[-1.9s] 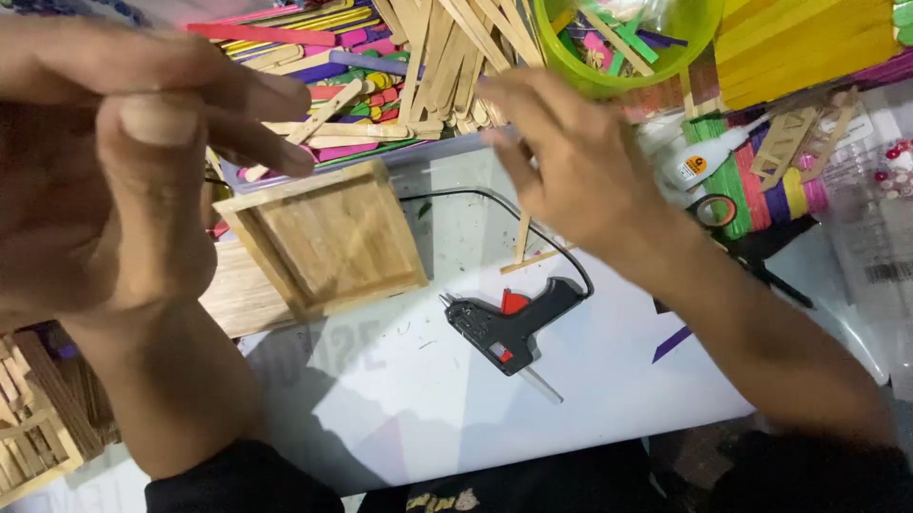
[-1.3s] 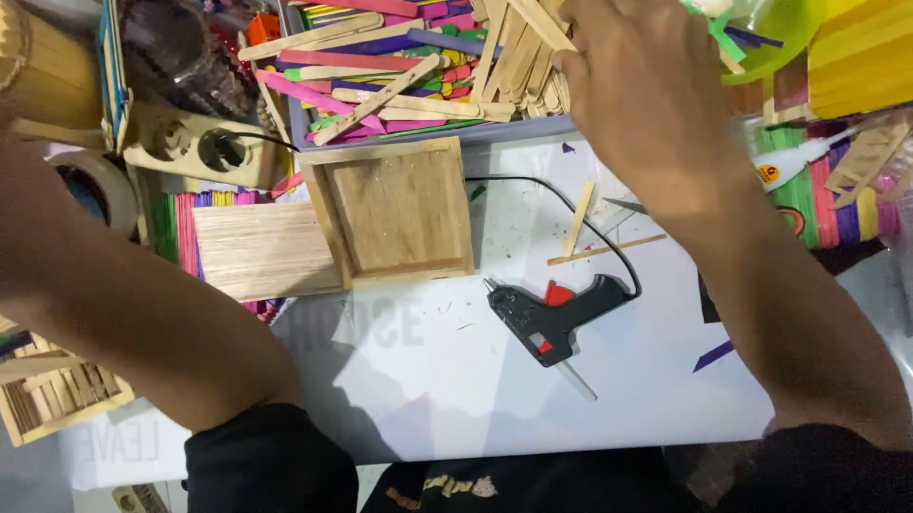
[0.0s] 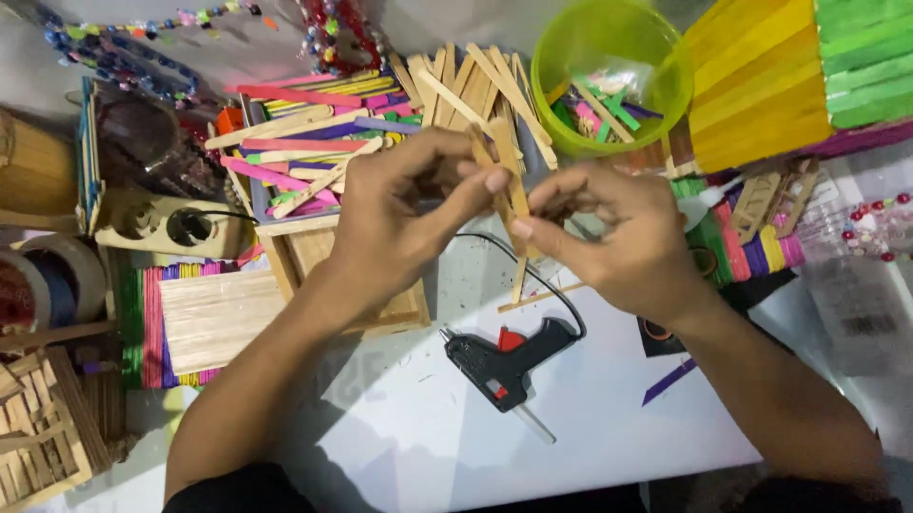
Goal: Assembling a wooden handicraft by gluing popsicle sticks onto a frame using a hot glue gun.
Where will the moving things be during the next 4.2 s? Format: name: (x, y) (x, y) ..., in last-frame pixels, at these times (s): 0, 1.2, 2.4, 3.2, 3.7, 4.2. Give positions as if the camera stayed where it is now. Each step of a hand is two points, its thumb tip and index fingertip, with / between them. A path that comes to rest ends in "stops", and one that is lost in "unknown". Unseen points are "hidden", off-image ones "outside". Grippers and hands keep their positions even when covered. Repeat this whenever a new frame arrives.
pair of plain wooden popsicle sticks: (504, 182) (539, 245) (538, 223) (532, 227) (531, 231) (553, 210)
left hand: (501, 184)/(498, 174) (541, 268)/(541, 253) (539, 244)/(526, 240) (537, 234)/(526, 238) (541, 240)/(525, 247) (511, 222)/(518, 174)
right hand: (517, 229)/(523, 214) (538, 250)/(549, 235) (559, 220)/(574, 182) (555, 214)/(580, 181) (555, 224)/(558, 201) (592, 194)/(607, 171)

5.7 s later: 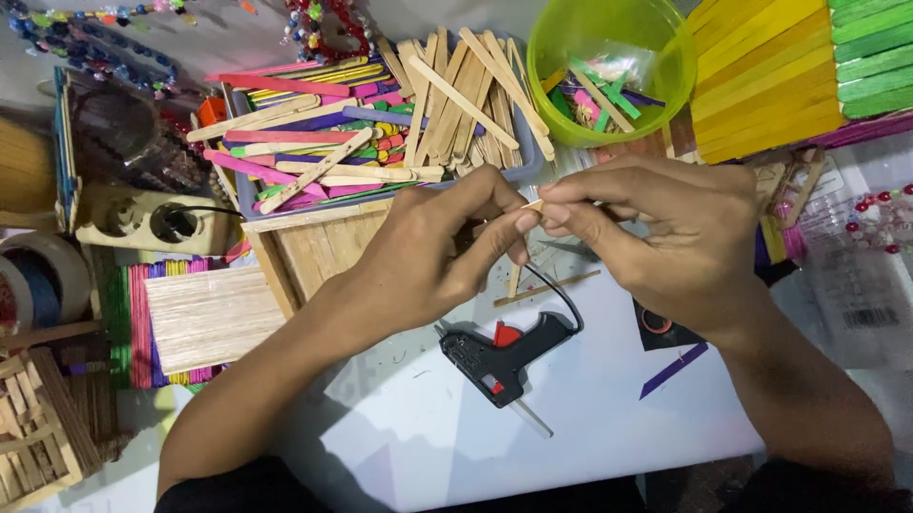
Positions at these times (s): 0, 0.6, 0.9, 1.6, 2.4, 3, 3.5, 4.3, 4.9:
pair of plain wooden popsicle sticks: (525, 211) (527, 208) (525, 207) (539, 209) (532, 211) (524, 200) (525, 196) (533, 211) (525, 231)
left hand: (529, 222)/(522, 228) (526, 219)/(518, 230) (525, 213)/(517, 229) (530, 217)/(519, 234) (529, 227)/(532, 214) (507, 221)/(499, 211) (498, 186)/(494, 193) (530, 240)/(517, 238) (531, 247)/(519, 244)
right hand: (538, 206)/(550, 188) (537, 224)/(558, 167) (534, 211)/(563, 169) (570, 189)/(581, 172) (570, 213)/(567, 203) (575, 200)/(586, 180) (558, 214)/(569, 186) (559, 199)/(567, 157) (557, 214)/(564, 166)

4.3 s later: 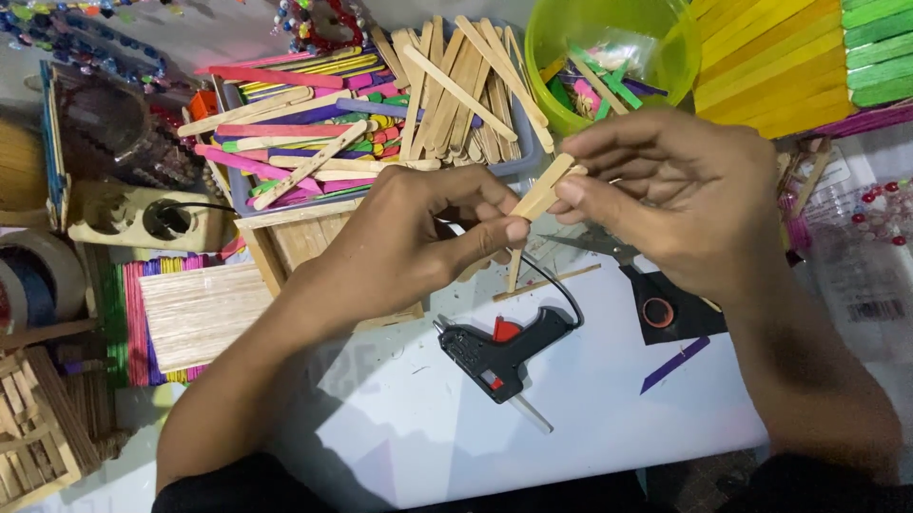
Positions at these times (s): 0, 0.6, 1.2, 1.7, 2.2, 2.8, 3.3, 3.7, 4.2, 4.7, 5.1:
pair of plain wooden popsicle sticks: (531, 205) (523, 225) (517, 232) (506, 271) (496, 277) (524, 213) (522, 206) (519, 203) (520, 202) (518, 192) (516, 194)
left hand: (528, 235)/(514, 233) (529, 242)/(517, 239) (528, 242)/(512, 241) (524, 278)/(511, 285) (504, 277)/(524, 278) (515, 222)/(516, 230) (513, 210)/(511, 222) (513, 207)/(514, 217) (518, 211)/(515, 214) (515, 202)/(517, 184) (513, 201)/(511, 190)
right hand: (557, 193)/(565, 149) (555, 208)/(563, 159) (548, 207)/(554, 162) (568, 250)/(553, 210) (554, 249)/(545, 241) (576, 236)/(567, 188) (582, 214)/(589, 181) (589, 204)/(597, 164) (572, 196)/(581, 170) (560, 189)/(566, 162) (560, 195)/(560, 167)

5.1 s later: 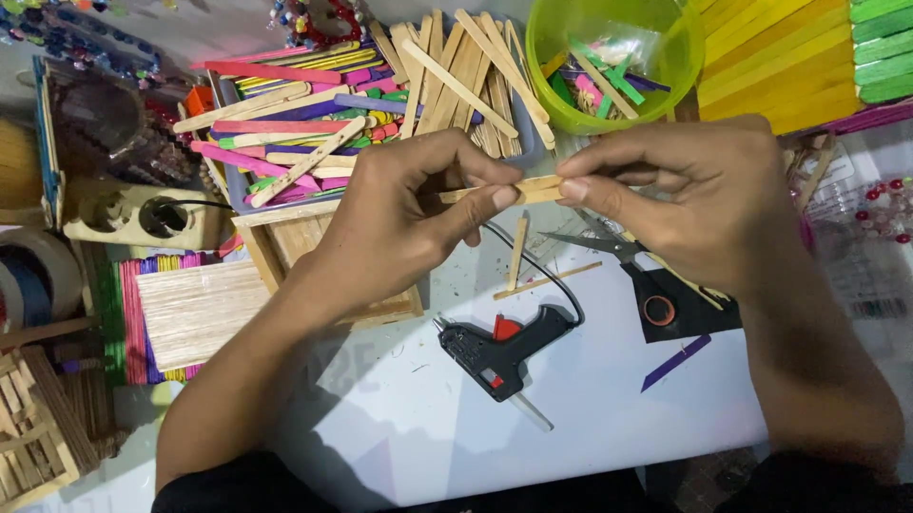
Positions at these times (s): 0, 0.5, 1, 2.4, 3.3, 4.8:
pair of plain wooden popsicle sticks: (518, 191) (519, 189) (528, 203) (541, 236) (543, 236) (503, 195)
left hand: (514, 198)/(513, 187) (516, 199)/(515, 188) (529, 208)/(526, 202) (551, 238)/(536, 247) (553, 241)/(539, 245) (514, 195)/(495, 202)
right hand: (563, 192)/(563, 163) (567, 190)/(559, 160) (577, 209)/(575, 183) (591, 256)/(590, 218) (601, 259)/(600, 214) (535, 337)/(479, 325)

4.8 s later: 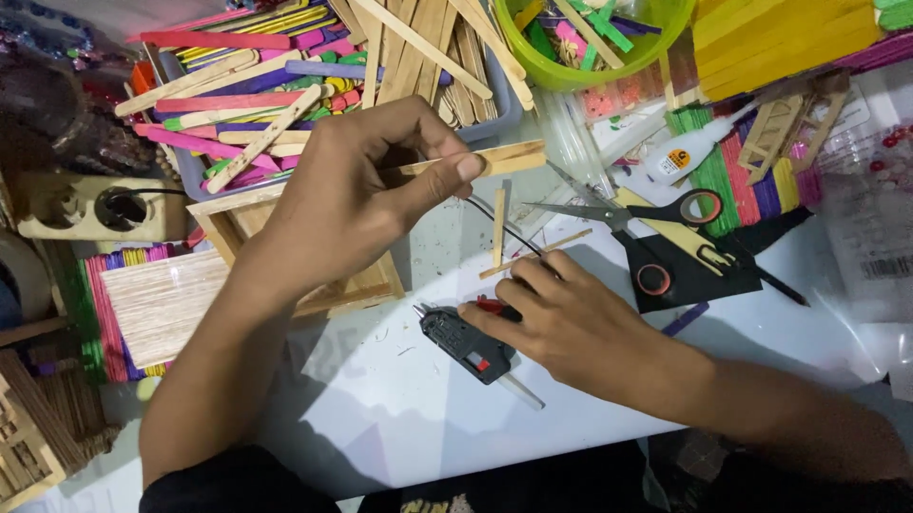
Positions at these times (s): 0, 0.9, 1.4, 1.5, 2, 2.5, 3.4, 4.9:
black hot glue gun with red trigger: (482, 336) (628, 204) (600, 224) (593, 224) (584, 223) (586, 224) (586, 230) (573, 264)
pair of plain wooden popsicle sticks: (471, 165) (452, 209) (450, 219) (451, 220) (451, 222) (448, 222) (453, 229) (464, 273)
left hand: (482, 165)/(463, 174) (455, 214)/(444, 220) (452, 221)/(441, 230) (451, 218)/(442, 230) (452, 222)/(447, 230) (452, 217)/(441, 231) (455, 228)/(441, 233) (470, 269)/(462, 274)
right hand: (524, 314)/(465, 304) (601, 234)/(585, 204) (584, 257)/(571, 220) (580, 258)/(569, 220) (576, 255)/(562, 218) (578, 255)/(569, 219) (577, 265)/(569, 226) (569, 293)/(566, 266)

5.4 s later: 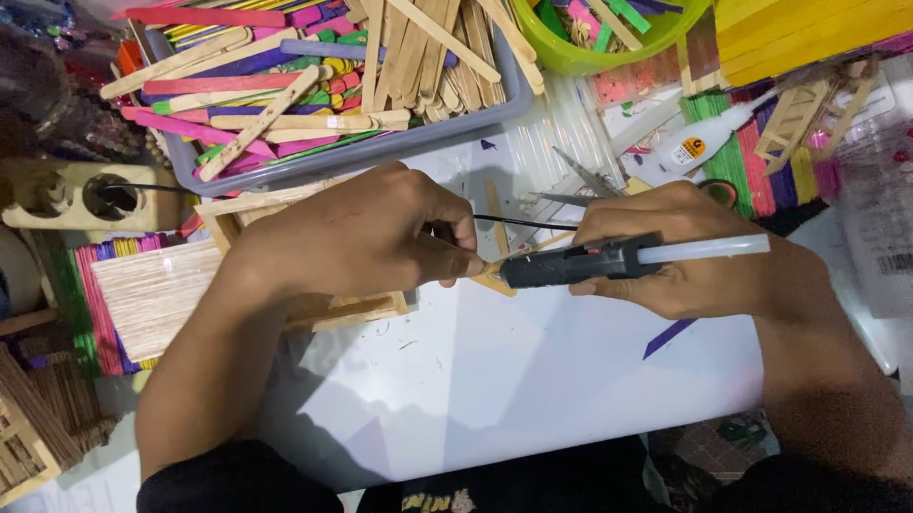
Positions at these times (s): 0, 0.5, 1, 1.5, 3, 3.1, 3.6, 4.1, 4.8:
black hot glue gun with red trigger: (585, 262) (589, 263) (591, 266) (594, 265) (585, 273) (586, 274) (589, 278) (594, 283) (595, 283)
left hand: (474, 264)/(467, 271) (469, 263)/(457, 267) (459, 263)/(447, 266) (455, 263)/(447, 264) (474, 274)/(461, 281) (472, 276)/(459, 280) (466, 274)/(456, 275) (459, 273)/(449, 274) (458, 277)/(445, 278)
right hand: (574, 294)/(585, 265) (579, 298)/(587, 269) (580, 298)/(594, 271) (585, 298)/(597, 272) (575, 307)/(593, 285) (577, 308)/(580, 280) (582, 309)/(573, 278) (587, 313)/(581, 287) (586, 315)/(582, 285)

